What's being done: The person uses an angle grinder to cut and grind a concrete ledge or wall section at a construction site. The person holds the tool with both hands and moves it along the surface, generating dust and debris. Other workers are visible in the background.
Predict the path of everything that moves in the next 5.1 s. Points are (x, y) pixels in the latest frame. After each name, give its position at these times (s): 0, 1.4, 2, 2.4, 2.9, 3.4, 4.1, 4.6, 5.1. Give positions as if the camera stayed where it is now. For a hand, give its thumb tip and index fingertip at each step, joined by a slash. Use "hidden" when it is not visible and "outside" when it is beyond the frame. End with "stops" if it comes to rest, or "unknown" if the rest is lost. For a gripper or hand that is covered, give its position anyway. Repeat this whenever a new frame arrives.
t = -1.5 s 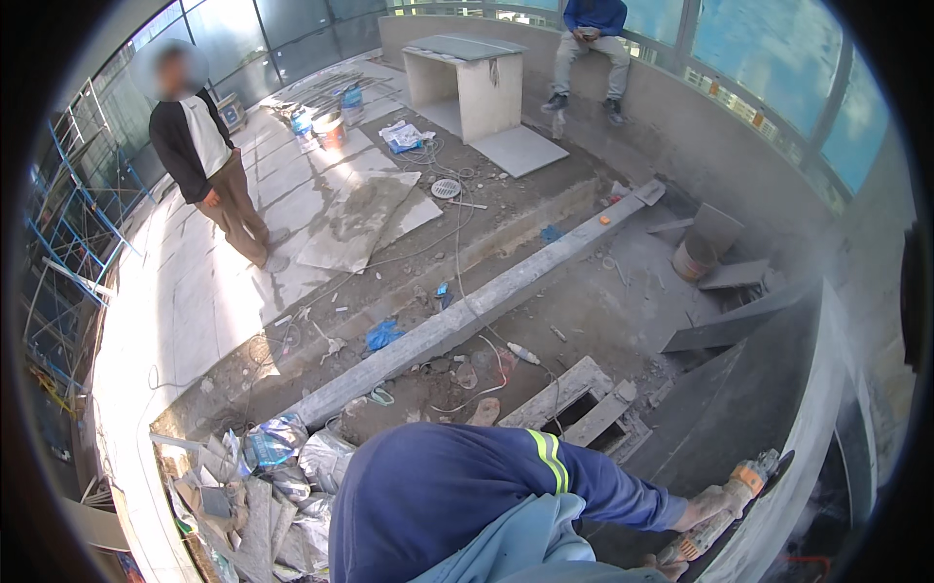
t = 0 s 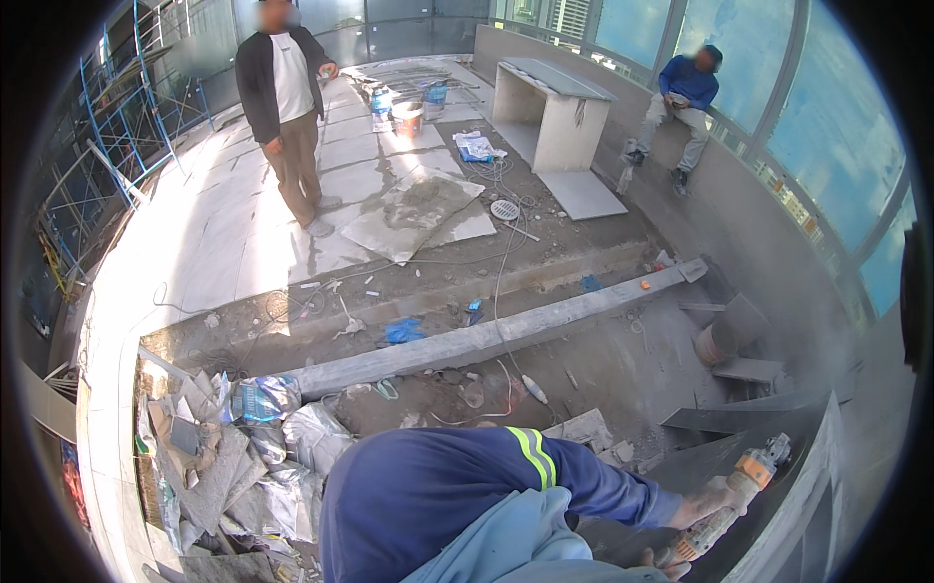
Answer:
orange and grey angle grinder: (728, 501) (756, 569) outside outside outside outside outside hidden hidden
left hand: (739, 504)/(735, 503) (777, 539)/(770, 549) (554, 356)/(548, 362) (493, 390)/(483, 387) (475, 378)/(467, 381) (412, 456)/(411, 451) (400, 424)/(397, 428) (350, 372)/(360, 383) (298, 294)/(305, 305)
right hand: (662, 518)/(683, 518) outside outside outside outside (732, 560)/(731, 564) (496, 434)/(498, 433) (386, 359)/(390, 363) (332, 259)/(332, 268)

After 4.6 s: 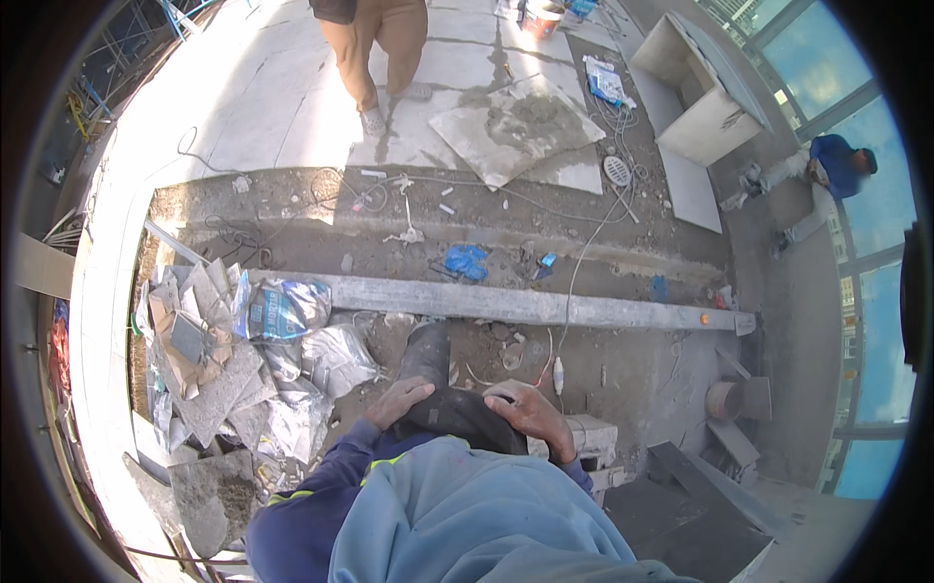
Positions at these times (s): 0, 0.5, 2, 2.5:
left hand: (433, 390)/(435, 391) (382, 270)/(386, 280) (479, 98)/(486, 90) (451, 91)/(464, 78)
right hand: (490, 403)/(487, 398) (482, 307)/(468, 300) (517, 126)/(496, 120) (529, 53)/(512, 40)

